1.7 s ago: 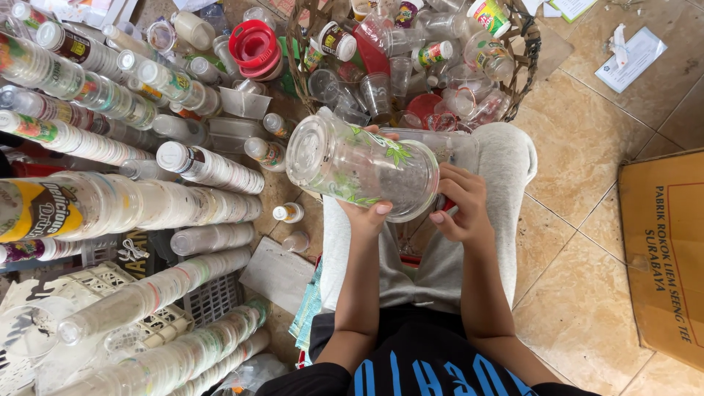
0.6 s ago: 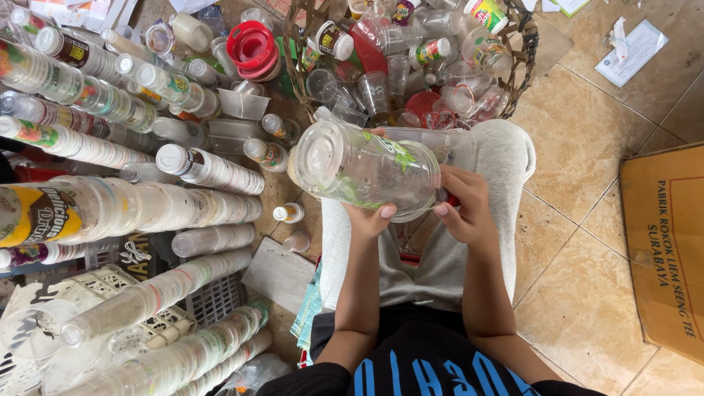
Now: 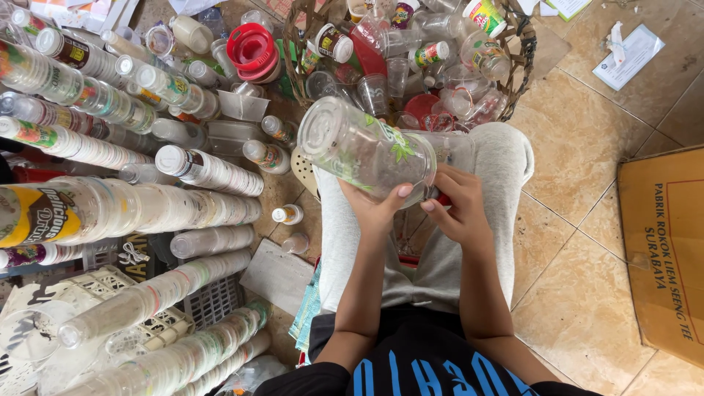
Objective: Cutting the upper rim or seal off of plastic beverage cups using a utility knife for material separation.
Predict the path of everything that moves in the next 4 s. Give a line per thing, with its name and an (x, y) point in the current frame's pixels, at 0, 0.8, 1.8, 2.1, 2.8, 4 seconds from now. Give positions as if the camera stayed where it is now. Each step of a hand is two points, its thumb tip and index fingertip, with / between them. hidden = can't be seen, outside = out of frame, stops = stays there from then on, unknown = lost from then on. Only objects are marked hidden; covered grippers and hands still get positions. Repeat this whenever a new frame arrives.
clear plastic cup with green Ice Tea print: (366, 153) (360, 167) (372, 177) (373, 165) (377, 163) (369, 174)
red utility knife: (442, 198) (446, 199) (450, 199) (447, 198) (448, 199) (466, 179)
left hand: (411, 186)/(351, 152) (420, 181)/(348, 144) (421, 206)/(363, 137) (424, 190)/(365, 138) (421, 193)/(373, 134) (405, 215)/(374, 138)
right hand: (420, 198)/(421, 195) (426, 199)/(419, 197) (444, 195)/(441, 212) (444, 180)/(430, 198) (447, 172)/(429, 189) (438, 163)/(436, 168)

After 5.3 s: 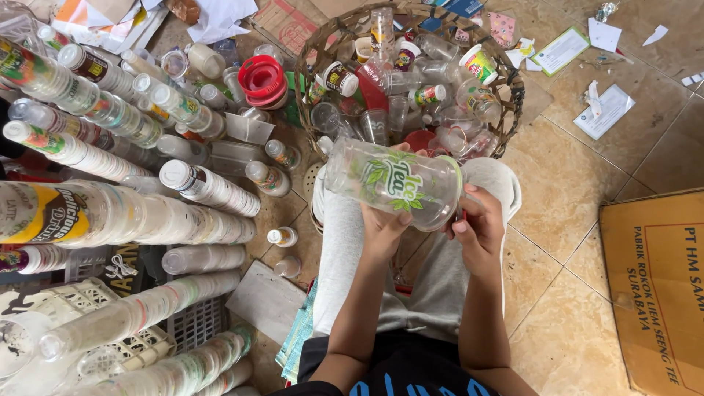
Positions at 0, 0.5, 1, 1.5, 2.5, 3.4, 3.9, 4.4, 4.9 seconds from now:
clear plastic cup with green Ice Tea print: (394, 184) (373, 184) (353, 187) (349, 203) (366, 210) (377, 205) (380, 203) (373, 195) (378, 192)
red utility knife: (463, 217) (449, 229) (429, 232) (435, 239) (454, 233) (468, 233) (465, 221) stops
left hand: (417, 217)/(372, 167) (402, 211)/(355, 175) (391, 195)/(328, 182) (386, 194)/(323, 199) (409, 199)/(337, 196) (427, 208)/(348, 184) (429, 206)/(361, 176) (425, 202)/(353, 185) (431, 194)/(351, 175)
right hand: (462, 221)/(471, 185) (433, 231)/(452, 183) (411, 237)/(417, 206) (411, 233)/(402, 222) (429, 226)/(422, 213) (441, 231)/(434, 221) (448, 214)/(440, 202) stops

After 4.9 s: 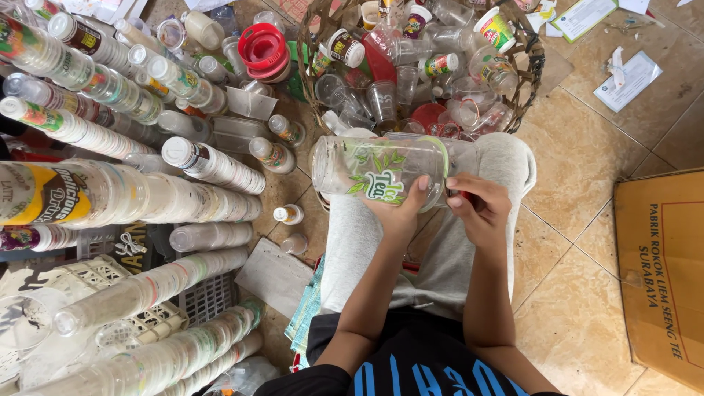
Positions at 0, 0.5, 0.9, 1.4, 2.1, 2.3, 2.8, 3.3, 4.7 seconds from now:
clear plastic cup with green Ice Tea print: (381, 171) (377, 173) (402, 158) (411, 159) (413, 157) (411, 159) (413, 155) (412, 159) (405, 128)
red utility knife: (469, 198) (465, 199) (464, 200) (465, 204) (464, 199) (463, 199) (472, 195) (466, 199) (445, 194)
left hand: (437, 172)/(353, 152) (435, 173)/(347, 144) (395, 156)/(436, 141) (408, 163)/(446, 147) (415, 159)/(437, 141) (423, 162)/(432, 140) (436, 154)/(416, 144) (415, 159)/(429, 145) (378, 157)/(402, 120)
right hand: (450, 194)/(445, 184) (451, 193)/(445, 182) (444, 189)/(444, 175) (444, 190)/(445, 175) (445, 186)/(446, 170) (448, 185)/(449, 170) (458, 176)/(458, 161) (443, 179)/(445, 166) (421, 190)/(417, 180)

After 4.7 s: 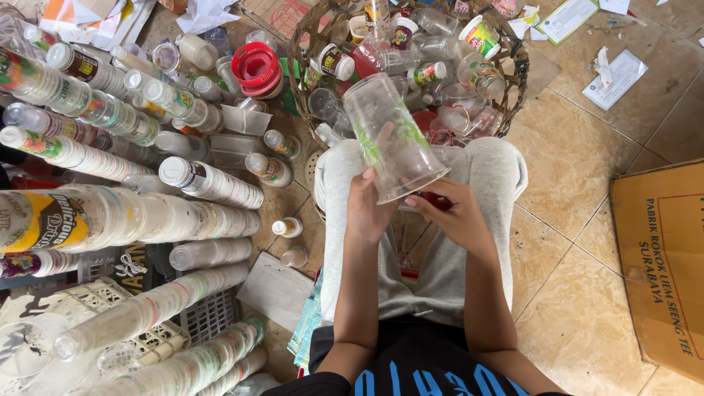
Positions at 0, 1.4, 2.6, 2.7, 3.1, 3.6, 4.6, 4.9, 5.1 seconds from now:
clear plastic cup with green Ice Tea print: (393, 137) (362, 169) (381, 169) (384, 169) (382, 168) (379, 168) (376, 165) stops
red utility knife: (436, 199) (444, 209) (465, 195) (468, 195) (465, 194) (457, 189) (467, 184) (467, 188) (459, 192)
left hand: (367, 167)/(390, 129) (347, 177)/(357, 136) (365, 169)/(395, 147) (367, 166)/(399, 148) (366, 161)/(397, 150) (364, 156)/(391, 148) (348, 153)/(385, 141) (346, 157)/(386, 138) (342, 158)/(383, 135)
right hand: (412, 197)/(407, 187) (412, 212)/(412, 211) (434, 183)/(432, 181) (437, 182)/(436, 181) (436, 184)/(431, 181) (428, 182)/(426, 168) (437, 171)/(443, 171) (437, 174)/(439, 170) (420, 187)/(436, 162)

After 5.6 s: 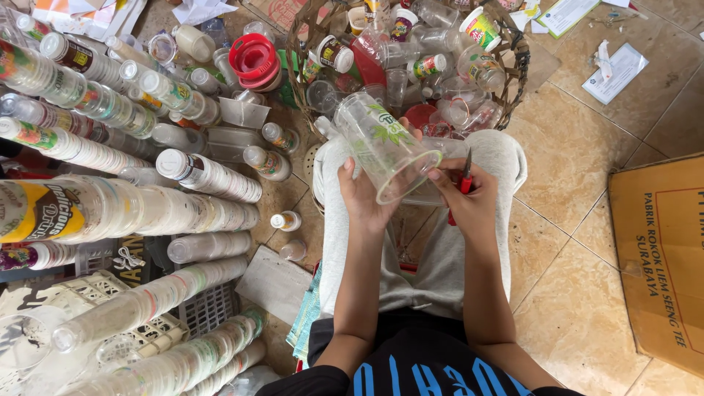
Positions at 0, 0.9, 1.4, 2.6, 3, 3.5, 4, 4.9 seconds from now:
clear plastic cup with green Ice Tea print: (385, 146) (367, 157) (388, 161) (385, 162) (394, 163) (382, 159) (388, 155) (474, 54)
red utility knife: (464, 185) (441, 196) (456, 190) (488, 190) (464, 189) (473, 182) (456, 184) (516, 190)
left hand: (343, 156)/(389, 124) (339, 160)/(379, 131) (360, 155)/(394, 132) (361, 155)/(393, 134) (369, 150)/(402, 139) (352, 145)/(383, 134) (359, 143)/(390, 134) (500, 101)/(452, 31)
right hand: (431, 172)/(436, 167) (417, 196)/(418, 189) (430, 189)/(438, 184) (460, 187)/(466, 182) (436, 188)/(446, 182) (446, 176)/(452, 174) (425, 176)/(433, 170) (516, 130)/(493, 149)

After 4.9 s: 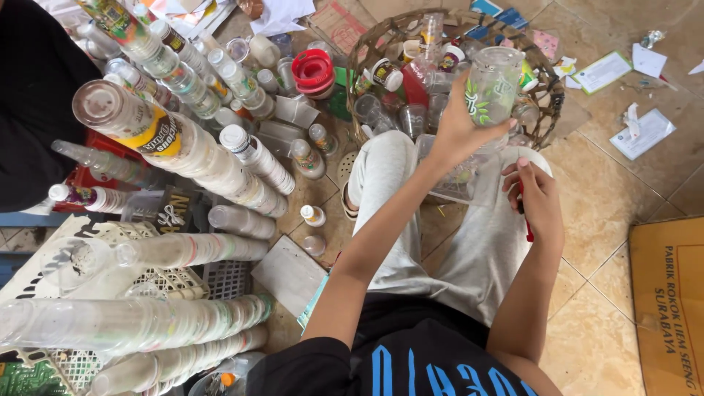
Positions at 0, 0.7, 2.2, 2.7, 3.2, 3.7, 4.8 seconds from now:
clear plastic cup with green Ice Tea print: (492, 88) (485, 129) (429, 138) (420, 128) (445, 114) (456, 108) (442, 124)
red utility knife: (525, 212) (537, 184) (448, 175) (512, 158) (515, 156) (520, 157) (508, 155)
left hand: (512, 128)/(475, 70) (476, 156)/(478, 100) (449, 159)/(416, 121) (449, 138)/(407, 122) (429, 114)/(463, 113) (430, 113)/(476, 109) (436, 127)/(468, 116)
right hand: (526, 159)/(505, 175) (522, 155)/(533, 135) (421, 174)/(428, 170) (491, 140)/(491, 145) (495, 134)/(497, 131) (493, 137)/(500, 132) (491, 137)/(490, 123)

